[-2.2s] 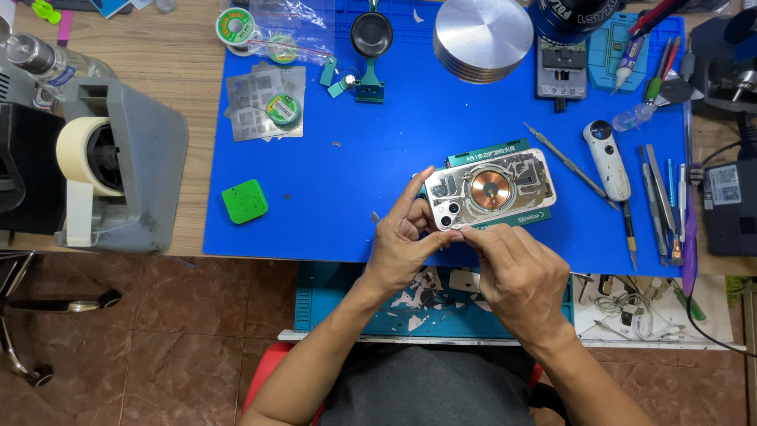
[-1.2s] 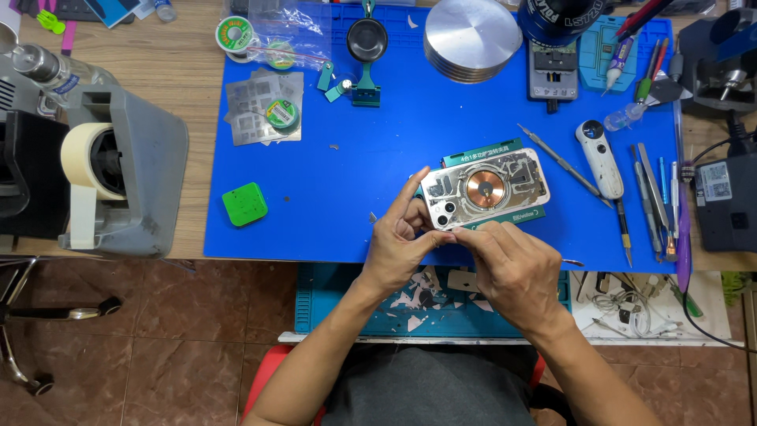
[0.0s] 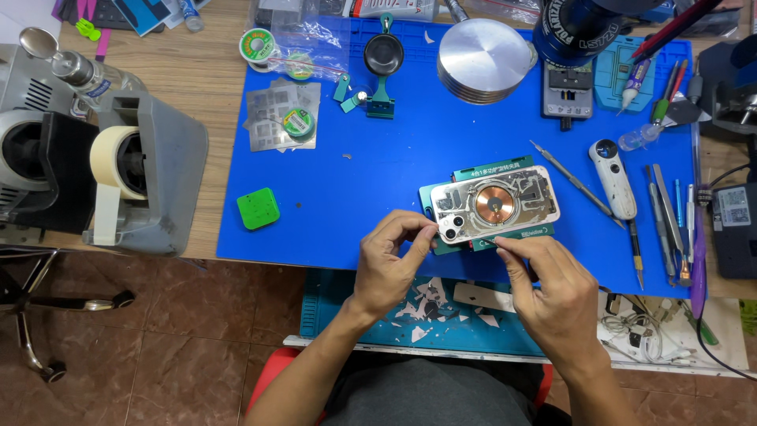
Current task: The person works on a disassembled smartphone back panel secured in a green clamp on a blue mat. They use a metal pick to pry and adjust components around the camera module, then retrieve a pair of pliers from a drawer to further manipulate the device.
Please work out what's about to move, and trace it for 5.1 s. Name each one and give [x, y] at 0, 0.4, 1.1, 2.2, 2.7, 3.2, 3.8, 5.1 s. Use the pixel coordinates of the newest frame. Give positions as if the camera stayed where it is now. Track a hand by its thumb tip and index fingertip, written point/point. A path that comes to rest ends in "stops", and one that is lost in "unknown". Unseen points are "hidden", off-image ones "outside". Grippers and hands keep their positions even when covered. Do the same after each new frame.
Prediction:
white smartphone in green clamp: [494, 205] [494, 205] [495, 204] [495, 204] [496, 206] [490, 197] [478, 192] [475, 189]
long metal pry pick: [542, 263] [544, 260] [542, 262] [506, 280] [547, 299] [564, 236] [603, 244] [561, 279]
left hand: [433, 231]/[437, 234] [396, 224]/[402, 216] [447, 245]/[446, 229] [437, 238]/[441, 196] [439, 143]/[467, 158] [436, 175]/[459, 172] [489, 266]/[419, 185] [503, 255]/[454, 190]
right hand: [501, 254]/[499, 242] [504, 253]/[496, 233] [499, 250]/[478, 236] [488, 278]/[473, 246] [543, 267]/[526, 250] [562, 205]/[530, 200] [567, 218]/[547, 205] [516, 255]/[512, 251]

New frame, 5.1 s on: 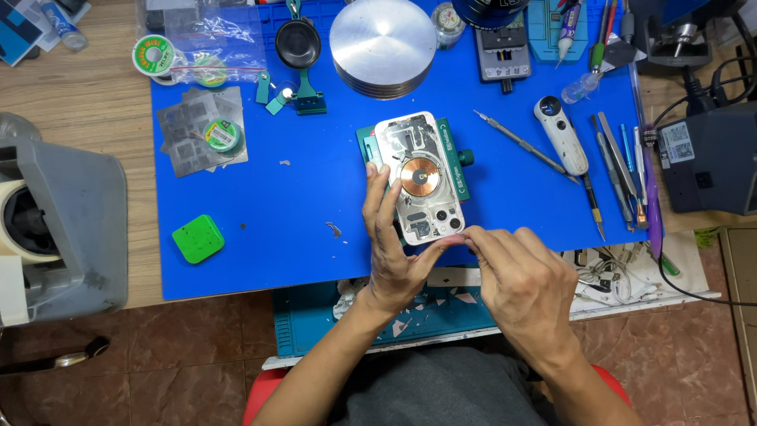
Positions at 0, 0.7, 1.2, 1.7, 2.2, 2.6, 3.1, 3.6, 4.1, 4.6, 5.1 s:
long metal pry pick: [520, 254] [526, 252] [529, 250] [540, 246] [540, 253] [544, 246] [539, 251] [547, 245] [551, 256] [527, 250] [525, 221]
left hand: [460, 241]/[395, 185] [463, 237]/[400, 185] [464, 237]/[401, 187] [464, 234]/[403, 186] [464, 236]/[400, 185] [463, 234]/[401, 187] [461, 232]/[436, 213] [445, 236]/[429, 214] [372, 199]/[359, 171] [447, 238]/[447, 211] [416, 231]/[411, 227]
right hand: [474, 237]/[469, 235] [478, 237]/[472, 228] [476, 234]/[473, 228] [473, 235]/[468, 233] [476, 233]/[474, 231] [475, 235]/[472, 225] [473, 234]/[472, 226] [491, 233]/[488, 219] [518, 242]/[512, 212] [484, 241]/[477, 215] [463, 216]/[484, 202]

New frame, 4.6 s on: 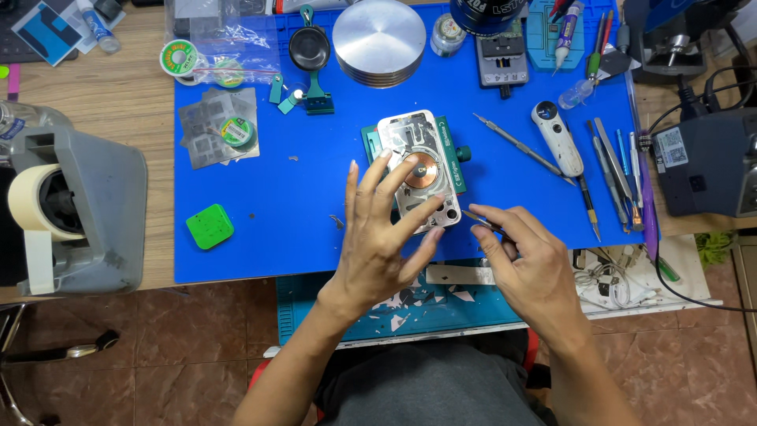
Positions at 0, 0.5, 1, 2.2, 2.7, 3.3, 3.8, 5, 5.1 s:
white smartphone in green clamp: [419, 172] [419, 172] [419, 172] [433, 196] [433, 189] stops
long metal pry pick: [517, 240] [515, 213] [514, 209] [519, 218] [505, 231] [505, 238] [497, 256] [521, 284] [500, 286]
left hand: [440, 228]/[441, 201] [410, 218]/[406, 215] [369, 204]/[337, 164] [385, 200]/[384, 158] [398, 177]/[409, 145] [406, 248]/[394, 223] [406, 251]/[398, 231] [366, 259]/[346, 236] [396, 262]/[359, 220]
right hand: [475, 231]/[470, 207] [457, 207]/[477, 195] [473, 192]/[481, 206] [497, 200]/[484, 173] [481, 216]/[477, 189] [470, 244]/[456, 227] [456, 260]/[444, 240] [461, 267]/[459, 255] [450, 270]/[448, 254]

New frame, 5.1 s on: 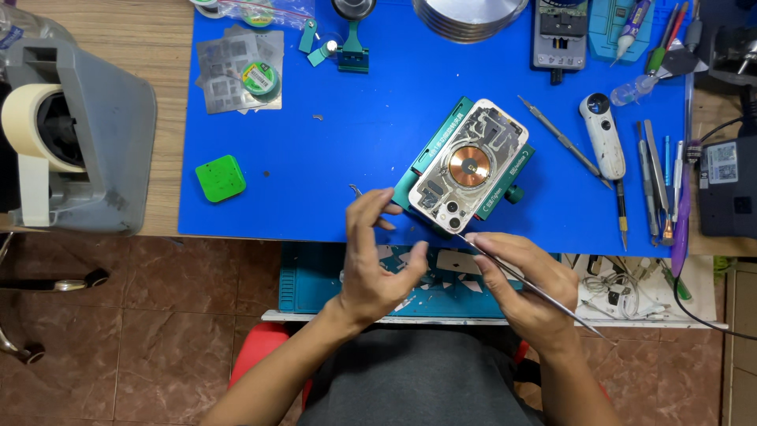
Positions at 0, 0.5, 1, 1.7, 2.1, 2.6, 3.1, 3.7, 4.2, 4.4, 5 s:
long metal pry pick: [531, 285] [525, 293] [529, 284] [525, 277] [527, 277] [525, 280] [518, 284] [514, 281] [523, 278] [548, 276] [571, 249]
left hand: [418, 244]/[386, 194] [452, 236]/[406, 171] [456, 234]/[409, 171] [456, 231]/[411, 176] [454, 232]/[411, 176] [450, 233]/[411, 181] [448, 234]/[411, 181] [450, 232]/[408, 181] [450, 235]/[412, 180] [452, 235]/[412, 177] [470, 233]/[404, 174]
right hand: [478, 260]/[479, 244] [462, 257]/[460, 250] [472, 255]/[465, 248] [469, 252]/[461, 250] [470, 250]/[467, 248] [472, 252]/[465, 244] [469, 256]/[465, 247] [467, 250]/[466, 246] [480, 257]/[478, 246] [509, 251]/[504, 239] [537, 230]/[522, 210]

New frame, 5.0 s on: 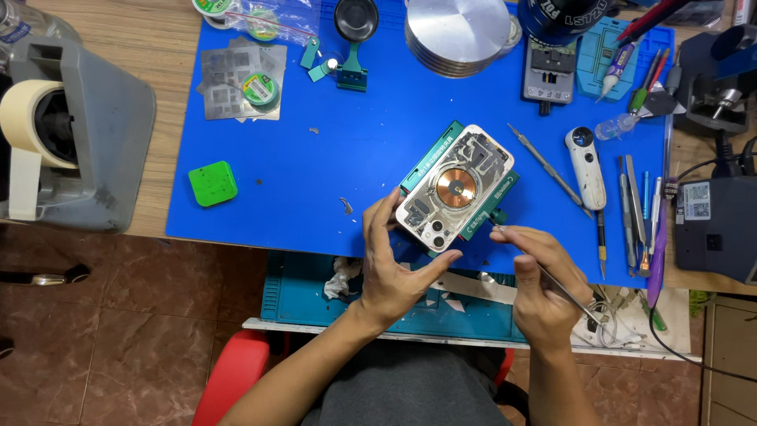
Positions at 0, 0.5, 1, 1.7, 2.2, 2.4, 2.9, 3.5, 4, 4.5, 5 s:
white smartphone in green clamp: [455, 188] [454, 183] [452, 174] [452, 174] [453, 173] [452, 174] [452, 175] [448, 174] [448, 174] [451, 175] [464, 196]
long metal pry pick: [550, 276] [546, 275] [512, 271] [498, 256] [492, 267] [499, 263] [550, 254] [509, 244] [510, 238] [554, 201] [579, 231]
left hand: [455, 253]/[395, 191] [444, 243]/[401, 182] [431, 228]/[400, 166] [431, 229]/[394, 166] [431, 228]/[394, 166] [431, 229]/[394, 165] [432, 229]/[395, 167] [430, 227]/[393, 167] [429, 226]/[394, 167] [432, 230]/[383, 171] [438, 248]/[401, 181]
right hand: [518, 255]/[506, 235] [494, 255]/[490, 241] [467, 250]/[466, 237] [461, 242]/[461, 234] [454, 244]/[455, 238] [457, 242]/[457, 238] [528, 243]/[516, 231] [463, 228]/[448, 220] [458, 224]/[444, 216] [540, 165]/[518, 150] [570, 199]/[539, 177]

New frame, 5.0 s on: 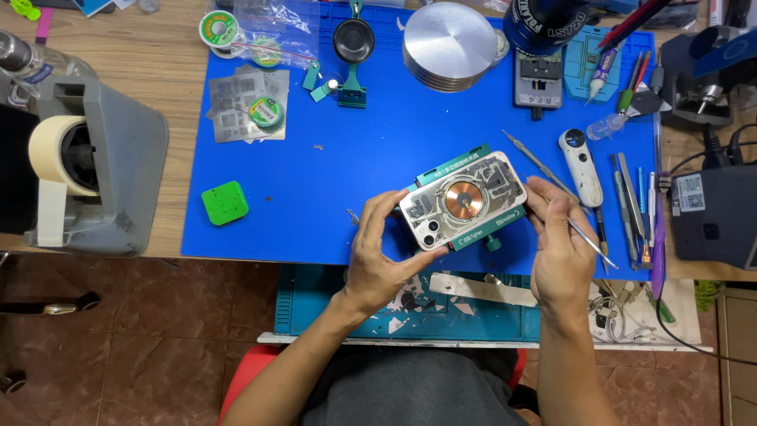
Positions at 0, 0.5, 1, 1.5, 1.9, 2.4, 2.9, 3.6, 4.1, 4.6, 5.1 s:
white smartphone in green clamp: [462, 200] [464, 201] [475, 199] [446, 209] [457, 204] [454, 200] [454, 200] [453, 200] [455, 199] [452, 204] [448, 204]
long metal pry pick: [575, 226] [570, 249] [571, 201] [492, 138] [588, 251] [545, 299] [536, 295] [526, 292] [528, 293] [596, 265] [571, 265]
left hand: [442, 251]/[402, 188] [413, 172]/[402, 145] [408, 173]/[441, 180] [423, 268]/[407, 230] [474, 270]/[469, 211] [518, 247]/[497, 170] [514, 242]/[496, 173] [511, 239]/[492, 209] [512, 244]/[499, 213] [503, 245]/[498, 220] [501, 247]/[494, 217]
right hand: [563, 196]/[533, 177] [545, 219]/[543, 203] [541, 155]/[512, 148] [458, 119]/[433, 125] [561, 231]/[551, 213] [514, 265]/[521, 254] [512, 265]/[514, 247] [506, 269]/[509, 250] [508, 266]/[510, 251] [575, 252]/[572, 220] [533, 243]/[522, 222]

